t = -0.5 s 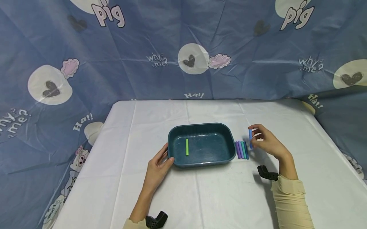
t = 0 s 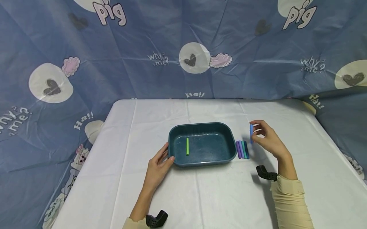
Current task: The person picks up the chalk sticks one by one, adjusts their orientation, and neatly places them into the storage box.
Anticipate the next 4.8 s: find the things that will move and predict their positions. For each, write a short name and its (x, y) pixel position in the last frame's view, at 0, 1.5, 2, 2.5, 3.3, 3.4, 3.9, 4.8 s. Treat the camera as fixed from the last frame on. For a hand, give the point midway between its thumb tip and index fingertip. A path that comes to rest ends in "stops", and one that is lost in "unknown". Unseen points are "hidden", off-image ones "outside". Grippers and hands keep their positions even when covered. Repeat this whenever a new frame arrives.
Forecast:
light blue chalk stick: (252, 134) (236, 130) (232, 132) (229, 133) (222, 133) (220, 134) (211, 137) (206, 139)
right hand: (247, 129) (232, 127) (228, 128) (225, 129) (217, 130) (215, 131) (206, 135) (201, 137)

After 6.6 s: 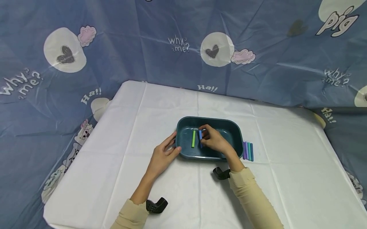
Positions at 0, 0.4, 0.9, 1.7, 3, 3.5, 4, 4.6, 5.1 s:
right hand: (195, 135) (194, 135) (192, 135) (194, 136) (194, 135) (199, 134) (207, 135) (213, 133) (221, 132)

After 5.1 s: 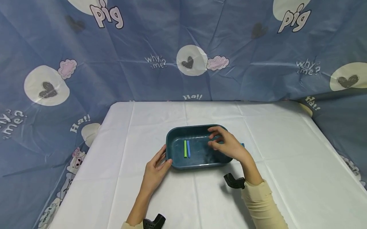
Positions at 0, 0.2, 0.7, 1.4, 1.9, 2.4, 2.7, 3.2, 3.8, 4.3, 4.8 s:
right hand: (204, 137) (207, 136) (211, 135) (218, 134) (225, 133) (234, 130) (236, 130) (240, 129) (245, 130) (246, 132) (243, 141)

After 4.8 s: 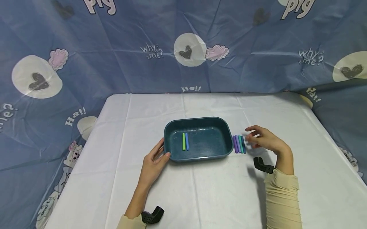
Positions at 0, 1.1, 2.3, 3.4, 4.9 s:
dark blue chalk stick: (244, 144) (244, 144) (243, 143) (243, 131) (228, 128)
right hand: (242, 134) (240, 140) (238, 138) (238, 125) (225, 123)

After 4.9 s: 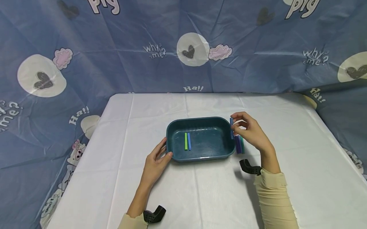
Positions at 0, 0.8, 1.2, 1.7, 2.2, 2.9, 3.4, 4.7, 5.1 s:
dark blue chalk stick: (232, 128) (218, 130) (213, 131) (211, 131) (210, 132) (203, 134) (199, 135) (196, 139) (195, 140)
right hand: (228, 123) (214, 124) (210, 126) (207, 125) (205, 126) (199, 128) (195, 130) (191, 133) (191, 134)

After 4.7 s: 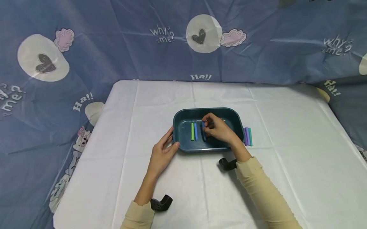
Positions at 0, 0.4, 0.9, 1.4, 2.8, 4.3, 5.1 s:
right hand: (199, 125) (198, 126) (195, 126) (194, 127) (202, 123) (214, 116) (219, 116)

